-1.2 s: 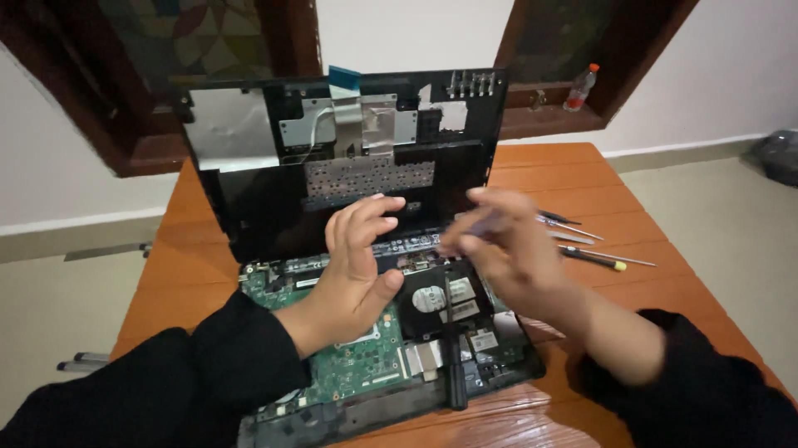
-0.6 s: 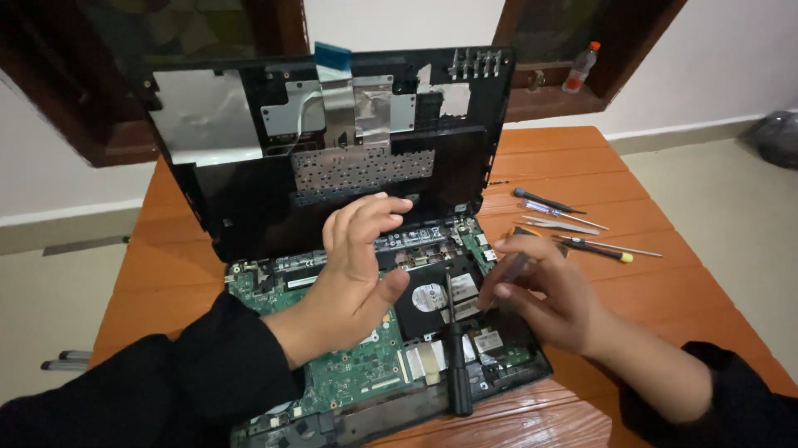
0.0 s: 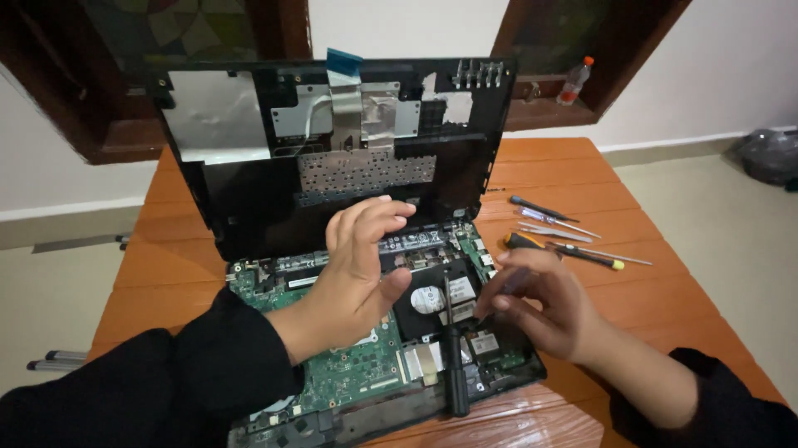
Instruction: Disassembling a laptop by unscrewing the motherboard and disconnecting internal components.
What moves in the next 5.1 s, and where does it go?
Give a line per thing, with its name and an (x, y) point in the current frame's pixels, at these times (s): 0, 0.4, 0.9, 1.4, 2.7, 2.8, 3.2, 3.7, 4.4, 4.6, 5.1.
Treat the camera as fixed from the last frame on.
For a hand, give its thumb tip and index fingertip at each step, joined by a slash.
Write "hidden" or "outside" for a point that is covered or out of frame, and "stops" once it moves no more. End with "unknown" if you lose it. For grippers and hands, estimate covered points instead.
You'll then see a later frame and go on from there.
small purple-handled screwdriver: (503, 296) (501, 295) (503, 305) (529, 305) (483, 190) (477, 196) (472, 198) (468, 202) (464, 197) (471, 194) (480, 200)
left hand: (407, 273)/(409, 227) (400, 268)/(406, 224) (412, 277)/(419, 268) (414, 285)/(397, 299) (424, 279)/(403, 301) (425, 280)/(404, 302) (428, 283)/(404, 303) (428, 285)/(406, 301) stops
right hand: (500, 300)/(499, 259) (504, 302)/(507, 272) (530, 302)/(502, 280) (544, 301)/(532, 282) (492, 180)/(486, 173) (485, 181)/(480, 175) (477, 185)/(476, 177) (465, 194)/(472, 192) (471, 188)/(466, 169) (474, 184)/(480, 168) (484, 181)/(481, 188)

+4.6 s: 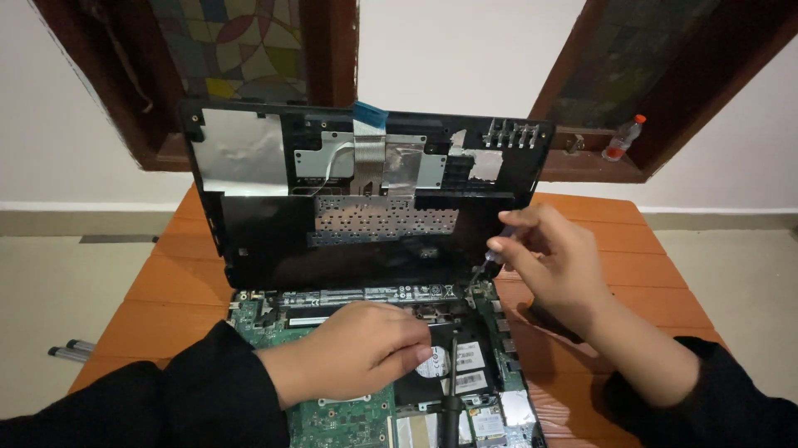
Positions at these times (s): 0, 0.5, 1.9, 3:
small purple-handled screwdriver: (491, 254) (500, 262) (492, 273) (492, 265)
right hand: (495, 244)/(504, 227) (507, 242)/(503, 249) (504, 271)/(482, 255) (505, 261)/(482, 233)

